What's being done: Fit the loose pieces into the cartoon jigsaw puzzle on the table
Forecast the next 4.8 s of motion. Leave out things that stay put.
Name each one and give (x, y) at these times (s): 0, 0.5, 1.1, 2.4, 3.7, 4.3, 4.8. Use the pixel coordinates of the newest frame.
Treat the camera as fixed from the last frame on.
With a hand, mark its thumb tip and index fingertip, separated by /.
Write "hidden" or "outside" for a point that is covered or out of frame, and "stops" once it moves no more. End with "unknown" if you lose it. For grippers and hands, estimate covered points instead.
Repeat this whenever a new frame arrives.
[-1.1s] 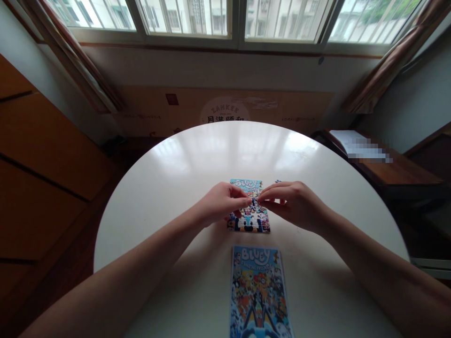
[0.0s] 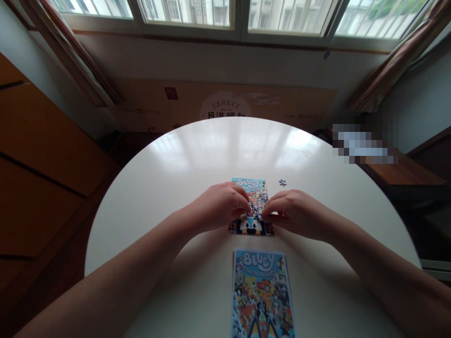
small jigsaw piece: (256, 214) (257, 203) (260, 198) (256, 217) (257, 211) (241, 218) (241, 218)
left hand: (245, 212)/(253, 218) (252, 204)/(254, 206) (257, 202)/(256, 208) (244, 215)/(251, 217) (233, 191)/(241, 192) (230, 205)/(238, 208) (230, 207)/(234, 213)
right hand: (267, 217)/(263, 223) (271, 205)/(266, 209) (270, 204)/(264, 200) (265, 219)/(264, 223) (264, 213)/(260, 216) (251, 219)/(242, 222) (251, 219)/(242, 223)

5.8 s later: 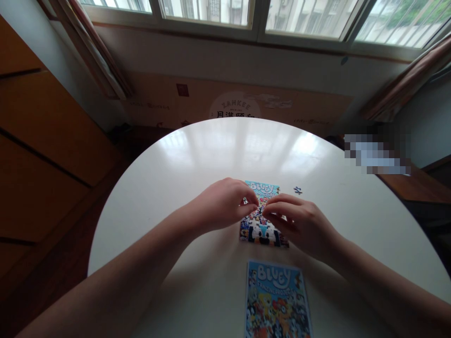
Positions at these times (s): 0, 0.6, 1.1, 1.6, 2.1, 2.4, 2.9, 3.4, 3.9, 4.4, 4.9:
small jigsaw piece: (261, 211) (269, 205) (265, 207) (261, 213) (255, 224) (254, 226) (254, 225) (254, 225) (254, 225) (255, 223) (255, 221)
left hand: (257, 207)/(259, 211) (266, 208)/(265, 209) (267, 210)/(267, 205) (261, 216)/(259, 213) (239, 211)/(247, 211) (242, 214)/(248, 214) (241, 214)/(248, 215) (243, 215)/(249, 215) (248, 218)/(249, 213) (255, 223)/(247, 213) (253, 214)/(246, 212)
right hand: (267, 217)/(263, 217) (277, 212)/(274, 209) (272, 214)/(271, 213) (268, 219)/(263, 219) (265, 225)/(258, 229) (264, 226)/(257, 230) (262, 226)/(257, 230) (261, 227)/(257, 229) (260, 227)/(256, 229) (265, 229)/(257, 231) (268, 228)/(261, 231)

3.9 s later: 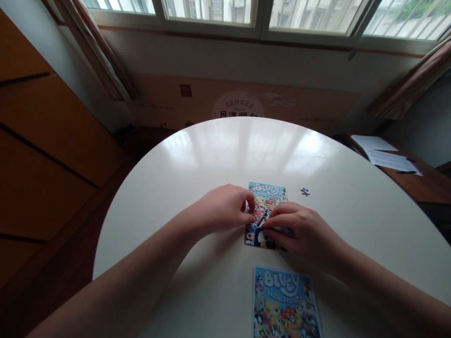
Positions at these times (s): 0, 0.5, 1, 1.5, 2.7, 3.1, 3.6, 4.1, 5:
small jigsaw piece: (304, 192) (304, 192) (304, 192) hidden (308, 192) (282, 199) (285, 204) (282, 208) (284, 210)
left hand: (254, 220)/(254, 216) (261, 225)/(252, 215) (259, 217)/(251, 214) (258, 219)/(250, 213) (248, 180)/(242, 186) (283, 201)/(277, 202) (288, 209)/(279, 213) (283, 215)/(278, 218) (287, 211)/(279, 216)
right hand: (267, 230)/(262, 232) (272, 232)/(263, 235) (275, 231)/(267, 233) (307, 191)/(295, 188) (307, 194)/(306, 191) (294, 209)/(286, 200) (294, 215)/(287, 192) (294, 215)/(286, 214) (292, 221)/(286, 211)

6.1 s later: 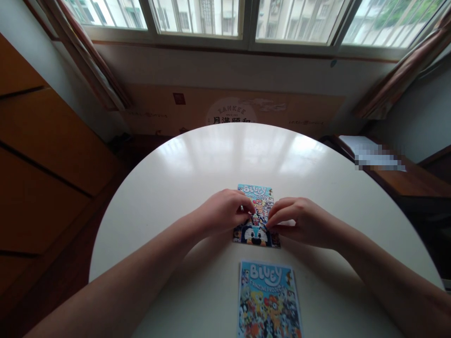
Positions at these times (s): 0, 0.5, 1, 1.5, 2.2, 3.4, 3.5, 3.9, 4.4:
small jigsaw piece: (261, 223) (261, 222) (259, 215) (266, 214) (267, 213) (261, 220) (261, 220) (263, 224) (262, 226)
left hand: (247, 216)/(256, 218) (248, 216)/(256, 218) (248, 216)/(256, 218) (263, 216)/(264, 219) (267, 217)/(265, 216) (247, 209)/(252, 208) (245, 210)/(253, 212) (246, 221)/(257, 227) (245, 224)/(258, 229)
right hand: (272, 230)/(269, 233) (272, 231)/(268, 234) (273, 227)/(254, 210) (275, 222)/(258, 198) (269, 222)/(269, 216) (270, 219)/(263, 207) (271, 220)/(261, 208) (272, 229)/(270, 231) (271, 231)/(269, 235)

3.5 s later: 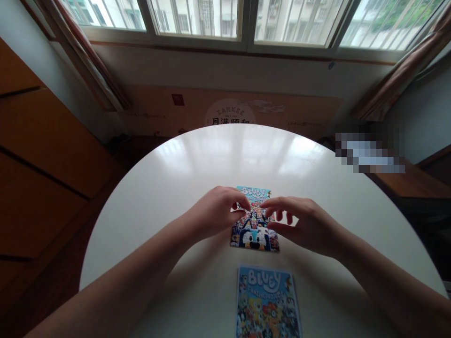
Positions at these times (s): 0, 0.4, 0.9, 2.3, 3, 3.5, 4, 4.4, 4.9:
Bluey cartoon jigsaw puzzle: (254, 218) (254, 218) (254, 218) (254, 218) (254, 218) (254, 218) (256, 215) (257, 211) (318, 191)
left hand: (243, 213)/(251, 215) (244, 224)/(255, 230) (243, 227)/(257, 233) (247, 233)/(265, 235) (245, 208)/(257, 201) (246, 241)/(249, 197) (231, 181)/(226, 167) (224, 178)/(220, 166) (225, 180)/(221, 170)
right hand: (270, 223)/(260, 211) (271, 232)/(269, 235) (270, 235)/(268, 238) (277, 234)/(273, 241) (283, 223)/(275, 223) (279, 243)/(274, 247) (256, 228)/(255, 201) (230, 204)/(240, 184) (297, 187)/(294, 173)

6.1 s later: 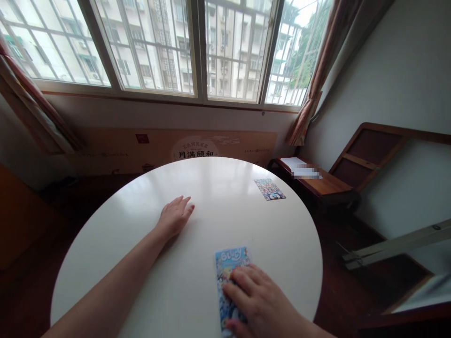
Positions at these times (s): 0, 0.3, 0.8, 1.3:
Bluey reference picture card: (237, 288) (272, 245) (287, 217) (291, 217)
right hand: (222, 327)/(220, 290) (278, 242)/(272, 233) (295, 214)/(291, 209) (225, 225)/(223, 208)

